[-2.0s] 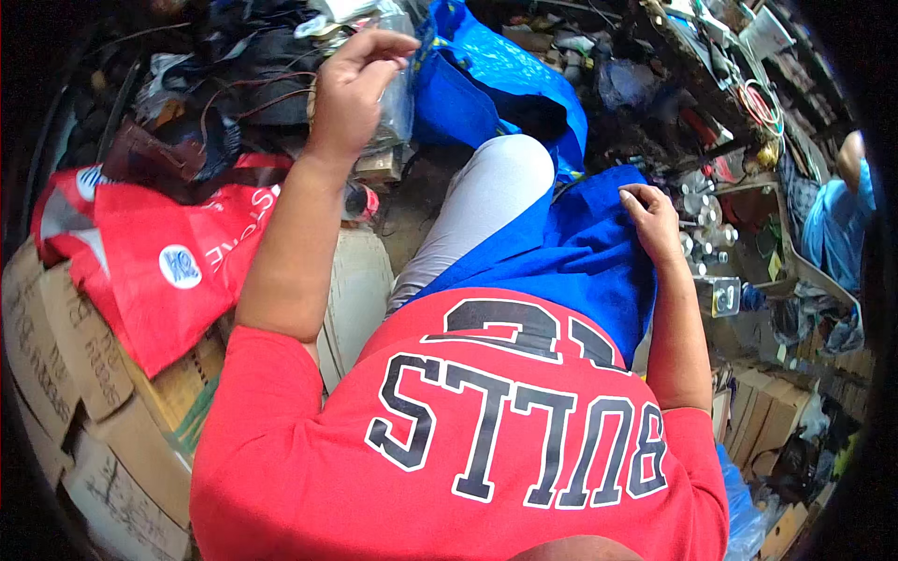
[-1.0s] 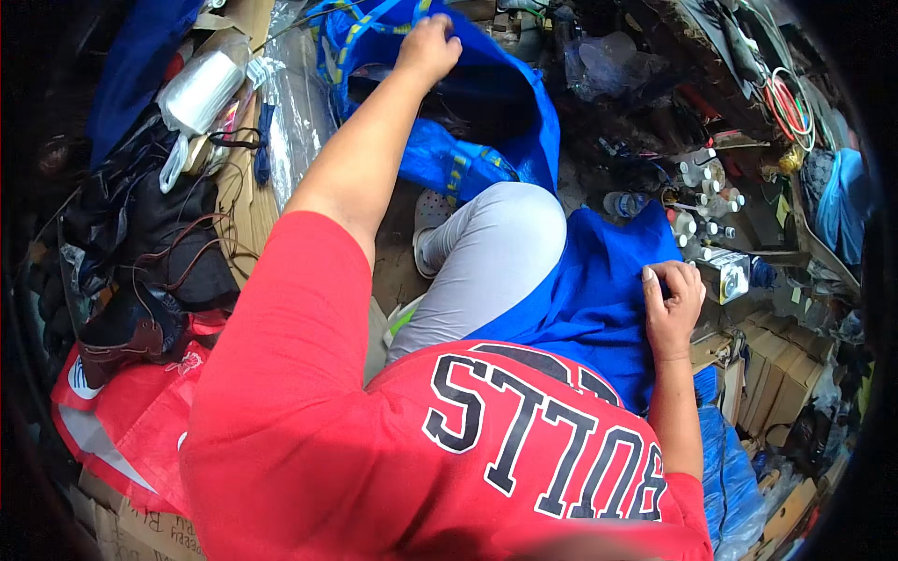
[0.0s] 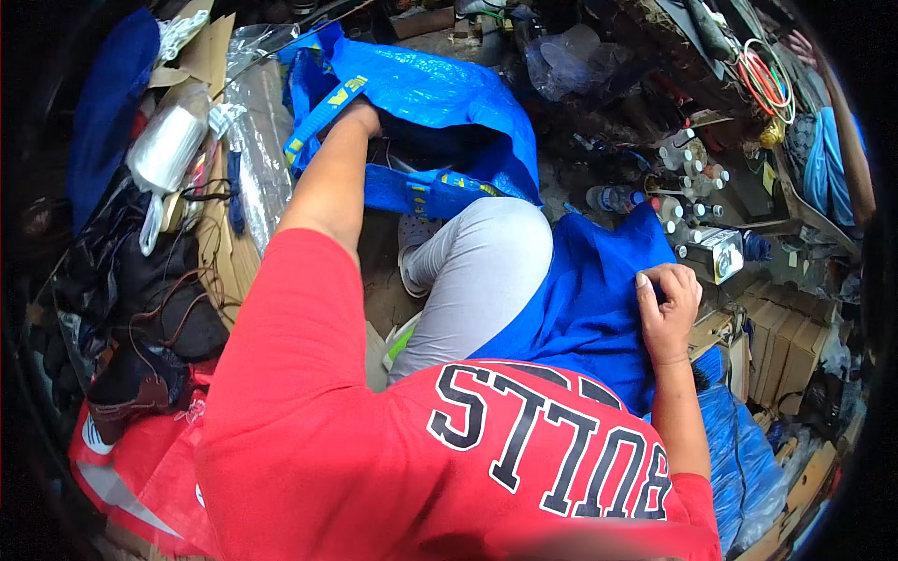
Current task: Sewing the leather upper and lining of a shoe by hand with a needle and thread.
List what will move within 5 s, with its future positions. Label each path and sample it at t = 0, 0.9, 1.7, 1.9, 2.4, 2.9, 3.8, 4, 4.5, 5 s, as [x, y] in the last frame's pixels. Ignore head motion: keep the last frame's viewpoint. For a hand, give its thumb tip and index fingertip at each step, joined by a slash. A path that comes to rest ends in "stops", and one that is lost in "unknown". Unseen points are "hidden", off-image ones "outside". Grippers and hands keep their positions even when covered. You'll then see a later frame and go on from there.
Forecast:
blue plastic tote bag: [424, 119] [419, 235] stops
black and brown leather shoe upper: hidden [469, 327] [539, 306] [519, 306] [423, 190] [459, 173] [551, 305] [551, 335] [544, 288] [621, 294]
left hand: [383, 123]/[368, 92] [447, 299]/[458, 280] [565, 284]/[546, 266] [548, 310]/[533, 255] [364, 205]/[338, 174] [405, 207]/[364, 182] [521, 377]/[522, 362] [544, 378]/[534, 368] [544, 241]/[535, 229] [505, 248]/[465, 227]
right hand: [642, 279]/[647, 282] [542, 318]/[537, 312] [560, 274]/[563, 266] [579, 251]/[579, 236] [830, 303]/[831, 298] [749, 408]/[754, 411] [708, 340]/[709, 349] [674, 312]/[686, 283] [586, 285]/[592, 247] [674, 311]/[672, 313]

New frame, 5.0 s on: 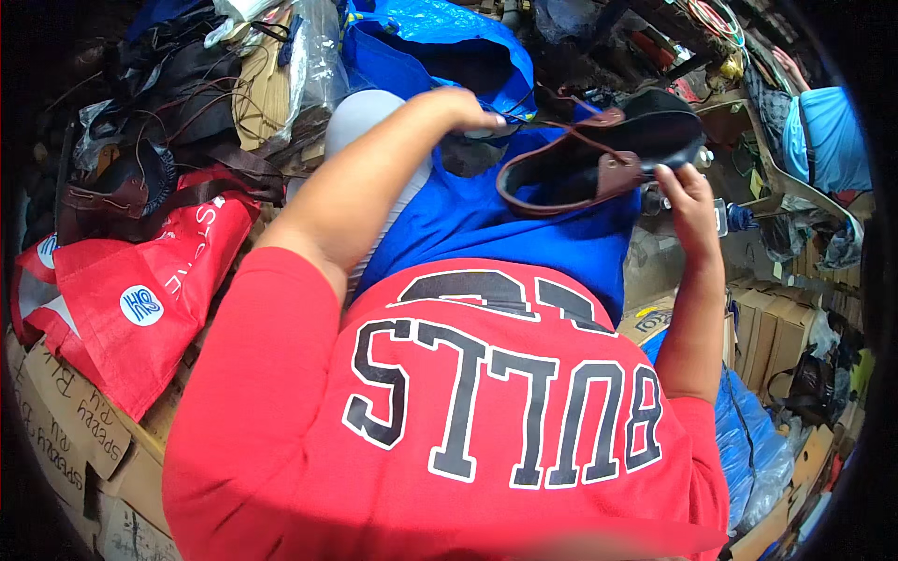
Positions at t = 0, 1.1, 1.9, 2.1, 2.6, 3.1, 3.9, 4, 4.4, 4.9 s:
black and brown leather shoe upper: [606, 154] [698, 166] [584, 156] [586, 150] [545, 165] [534, 163] [535, 173] [537, 175] [537, 162] [537, 162]
needles with dark thread: hidden hidden hidden hidden hidden hidden [568, 209] [580, 202] [577, 150] [571, 148]
left hand: [502, 128]/[469, 119] [264, 80]/[255, 74] [490, 239]/[491, 215] [558, 229]/[591, 164] [538, 140]/[535, 111] [511, 140]/[504, 119] [563, 174]/[558, 164] [563, 178]/[552, 165] [535, 129]/[519, 126] [516, 119]/[505, 124]
right hand: [656, 169]/[656, 177] [766, 187]/[754, 193] [618, 163]/[637, 179] [590, 173]/[610, 188] [571, 168]/[588, 177] [555, 156]/[574, 158] [583, 240]/[600, 238] [605, 221]/[618, 223] [640, 135]/[628, 156] [639, 167]/[637, 175]

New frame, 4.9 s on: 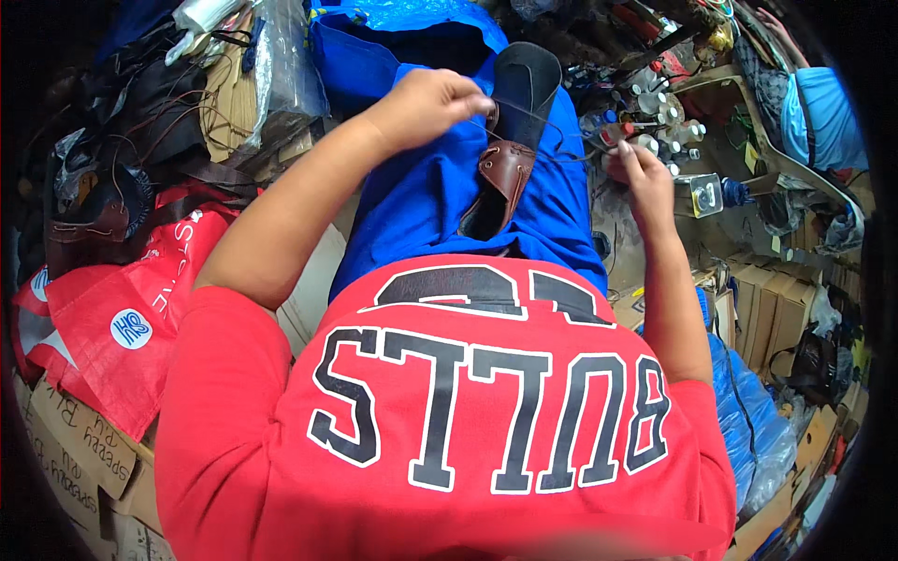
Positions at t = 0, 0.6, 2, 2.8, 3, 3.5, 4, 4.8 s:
needles with dark thread: [550, 129] hidden [515, 177] [507, 182] [505, 184] [505, 183] [506, 181] [440, 183]
right hand: [625, 146]/[624, 154] [750, 169]/[740, 135] [584, 197]/[591, 199] [576, 210]/[581, 212] [573, 210]/[578, 210] [575, 207]/[581, 208] [582, 206]/[581, 193] [541, 168]/[550, 163]

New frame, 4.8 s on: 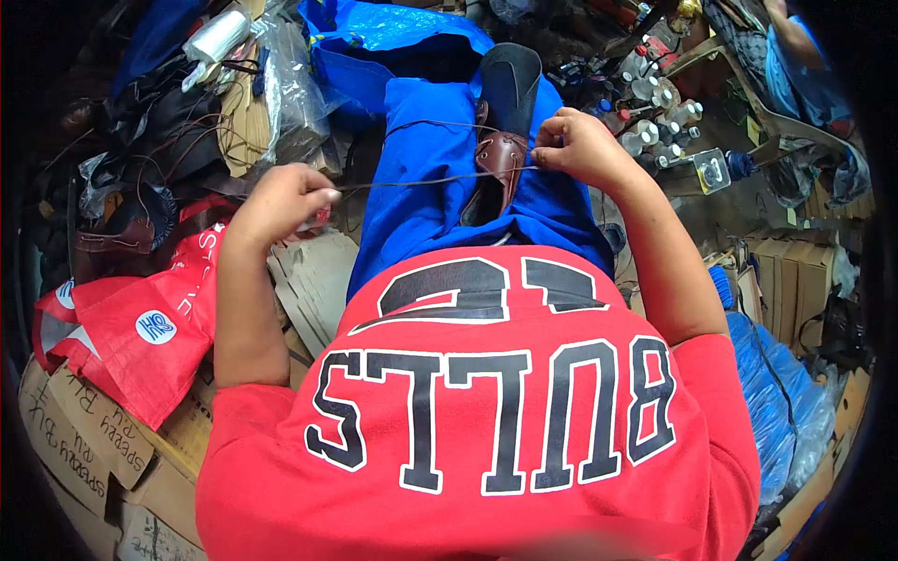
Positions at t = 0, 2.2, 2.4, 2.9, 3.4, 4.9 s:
needles with dark thread: [442, 178] hidden hidden [528, 135] stops
left hand: [335, 197]/[331, 195] [542, 121]/[538, 106] [531, 117]/[538, 108] [509, 114]/[536, 112] [514, 113]/[546, 113] [500, 155]/[491, 140]

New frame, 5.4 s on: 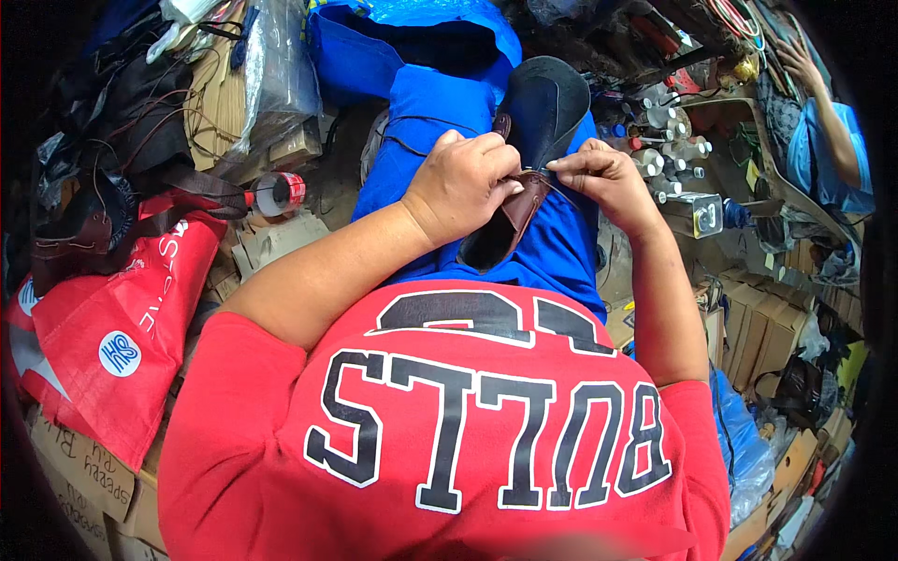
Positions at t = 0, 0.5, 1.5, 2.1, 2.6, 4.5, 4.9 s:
needles with dark thread: [536, 170] [467, 137] [497, 147] [529, 166] stops
left hand: [513, 188]/[506, 177] [410, 114]/[434, 98] [467, 149]/[486, 141] [497, 154]/[515, 151] [488, 165]/[508, 157] [517, 161]/[511, 155] [500, 155]/[509, 148]
right hand: [561, 181]/[552, 165] [557, 204]/[547, 175] [559, 203]/[547, 176] [580, 189]/[551, 169] [568, 194]/[549, 171] [553, 191]/[548, 163] [551, 189]/[547, 163]

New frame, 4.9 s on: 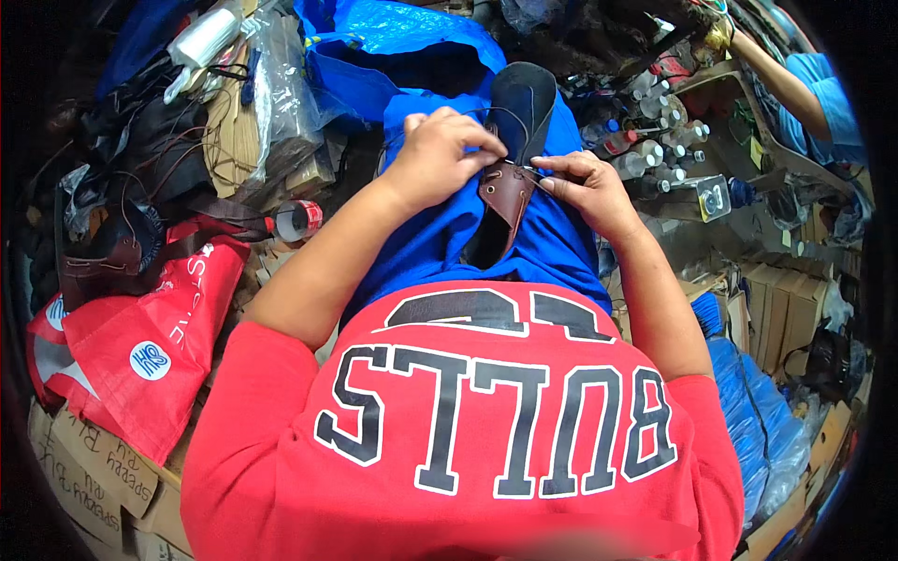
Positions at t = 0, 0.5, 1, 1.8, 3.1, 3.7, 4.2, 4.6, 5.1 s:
needles with dark thread: [525, 168] [521, 166] [512, 167] [546, 162] [499, 164] [524, 187] [517, 141] [535, 183] [498, 155]
left hand: [490, 160]/[498, 153] [488, 173]/[501, 158] [499, 166]/[508, 160] [496, 163]/[495, 156] [328, 142]/[337, 141] [421, 156]/[418, 152] unknown
right hand: [544, 186]/[537, 162] [537, 182]/[533, 163] [528, 175]/[538, 171] [594, 174]/[599, 172] [681, 194]/[678, 190] [705, 214]/[693, 217] [770, 332]/[777, 324] [583, 213]/[587, 191] [685, 243]/[691, 267]

